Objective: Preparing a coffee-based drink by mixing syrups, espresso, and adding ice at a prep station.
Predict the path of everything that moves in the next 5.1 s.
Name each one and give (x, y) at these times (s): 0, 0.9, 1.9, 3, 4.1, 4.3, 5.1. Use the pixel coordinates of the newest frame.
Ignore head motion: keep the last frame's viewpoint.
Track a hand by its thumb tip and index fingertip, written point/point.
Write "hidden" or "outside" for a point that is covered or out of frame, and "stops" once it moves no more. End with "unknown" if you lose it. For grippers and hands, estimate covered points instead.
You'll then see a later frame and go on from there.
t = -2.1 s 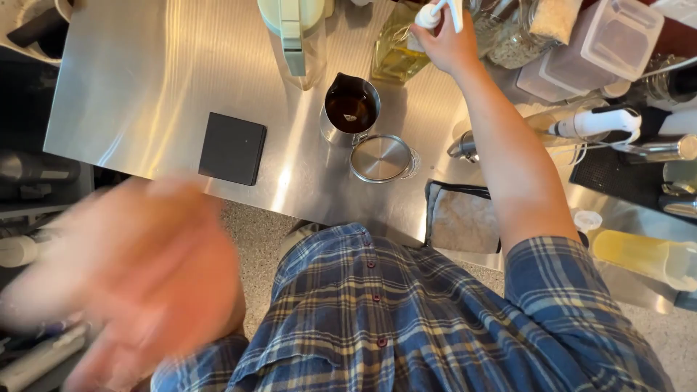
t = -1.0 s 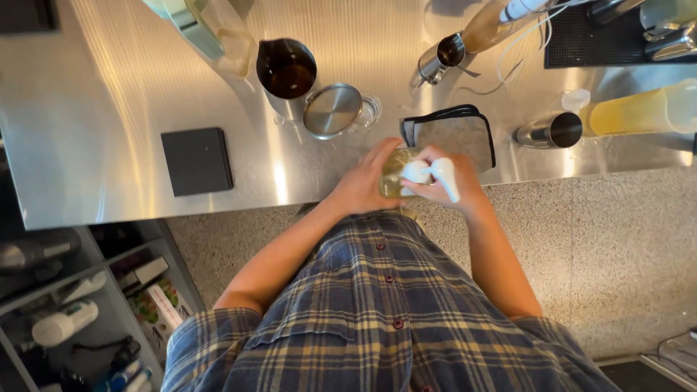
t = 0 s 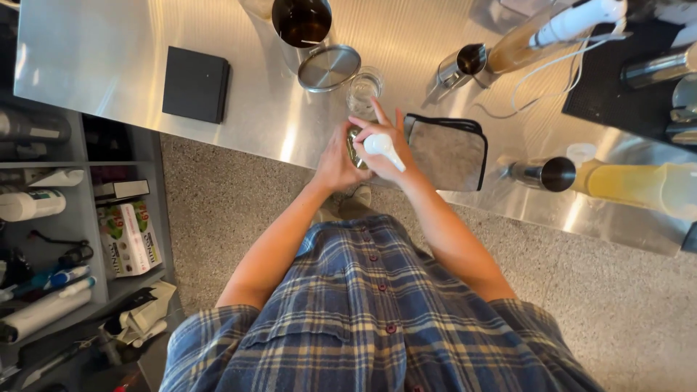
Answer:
square glass bottle of yellow syrup: (359, 147) (348, 148) (339, 143) (341, 144) (352, 146) (549, 133) (549, 133)
white syrup pump: (378, 146) (358, 144) (352, 148) (348, 138) stops
left hand: (375, 175)/(356, 126) (348, 178)/(349, 124) (342, 174)/(346, 121) (345, 172)/(344, 118) (344, 179)/(330, 111) (329, 185)/(320, 155) outside
right hand: (355, 145)/(358, 143) (342, 164)/(347, 131) (332, 159)/(356, 124) (334, 157)/(353, 113) (350, 169)/(391, 125) (426, 196)/(425, 195) outside

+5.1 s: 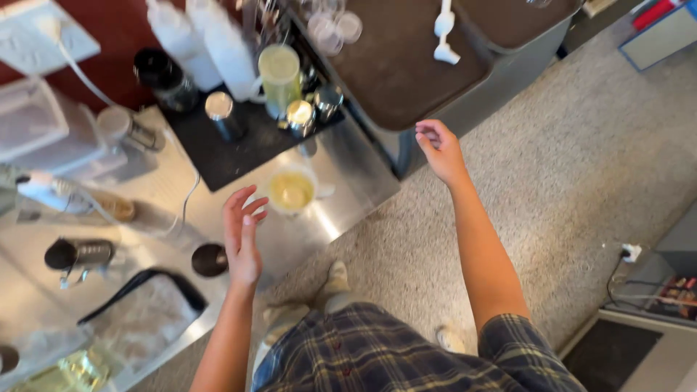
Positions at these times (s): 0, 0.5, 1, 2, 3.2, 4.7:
white syrup pump: outside outside outside outside (70, 384) outside
white syrup pump: (444, 25) (437, 26) (403, 16) outside outside outside
left hand: (248, 215)/(247, 191) (261, 196)/(246, 174) (307, 234)/(299, 220) outside outside outside
right hand: (416, 138)/(416, 127) (427, 65)/(428, 50) (423, 48)/(426, 31) (146, 311)/(119, 300) outside outside

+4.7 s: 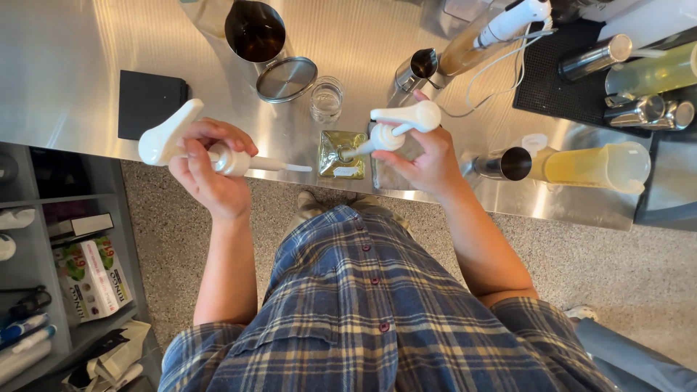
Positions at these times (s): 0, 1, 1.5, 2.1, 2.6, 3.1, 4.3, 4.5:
square glass bottle of yellow syrup: (342, 155) (342, 155) (342, 155) (342, 155) (342, 155) (342, 155) (318, 165) (316, 168)
white syrup pump: (392, 132) (407, 134) (471, 55) (458, 71) (449, 68) stops
white syrup pump: (221, 156) (228, 158) (257, 162) (283, 156) (292, 148) (290, 141) (338, 152) (335, 155)
left hand: (183, 143)/(223, 135) (195, 145)/(235, 139) (240, 148)/(273, 148) (275, 147)/(298, 144) (293, 144)/(302, 120) (304, 137)/(320, 126) (336, 173)/(327, 141) (336, 171)/(327, 144)
right hand: (373, 154)/(384, 121) (382, 156)/(398, 118) (455, 64)/(476, 39) (443, 81)/(467, 55) (456, 92)/(477, 73) (470, 121)/(465, 110) (331, 170)/(323, 147) (336, 168)/(323, 149)

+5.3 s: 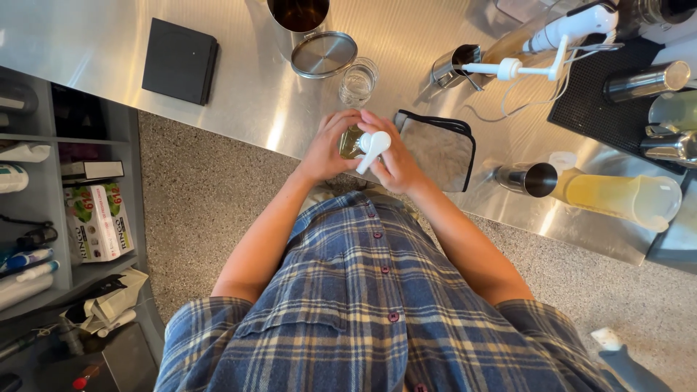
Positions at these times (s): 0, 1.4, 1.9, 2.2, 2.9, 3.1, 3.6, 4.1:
white syrup pump: (374, 145) (374, 144) (377, 136) (381, 133) (381, 139) (381, 142) (379, 139) (385, 139)
left hand: (369, 162)/(364, 122) (373, 168)/(368, 124) (372, 169)/(364, 116) (376, 163)/(356, 110) stops
right hand: (362, 155)/(360, 121) (381, 155)/(365, 135) (347, 161)/(360, 126) (346, 143)/(349, 128) (362, 157)/(365, 130) (358, 151)/(374, 130) (364, 150)/(375, 124) (359, 143)/(359, 127)

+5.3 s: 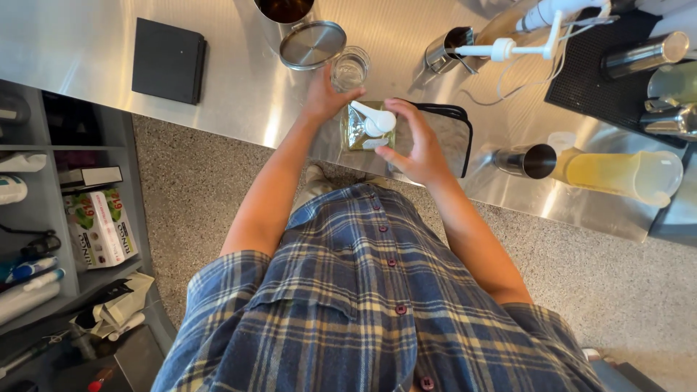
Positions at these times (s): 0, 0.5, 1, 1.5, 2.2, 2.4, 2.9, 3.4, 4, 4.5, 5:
white syrup pump: (377, 122) (377, 119) (376, 122) (362, 133) (365, 139) stops
small clear glass jar: (350, 70) (322, 92) (346, 150) (348, 145) stops
left hand: (361, 92)/(341, 64) (342, 111)/(317, 66) (371, 170)/(355, 120) (373, 163)/(347, 119) (376, 165)/(353, 122) stops
right hand: (373, 151)/(387, 103) (379, 129)/(384, 103) (390, 103)/(363, 99) (329, 89)/(337, 90) (330, 96)/(338, 96) (329, 94)/(338, 91) (330, 94)/(339, 91) (332, 94)/(341, 91) stops

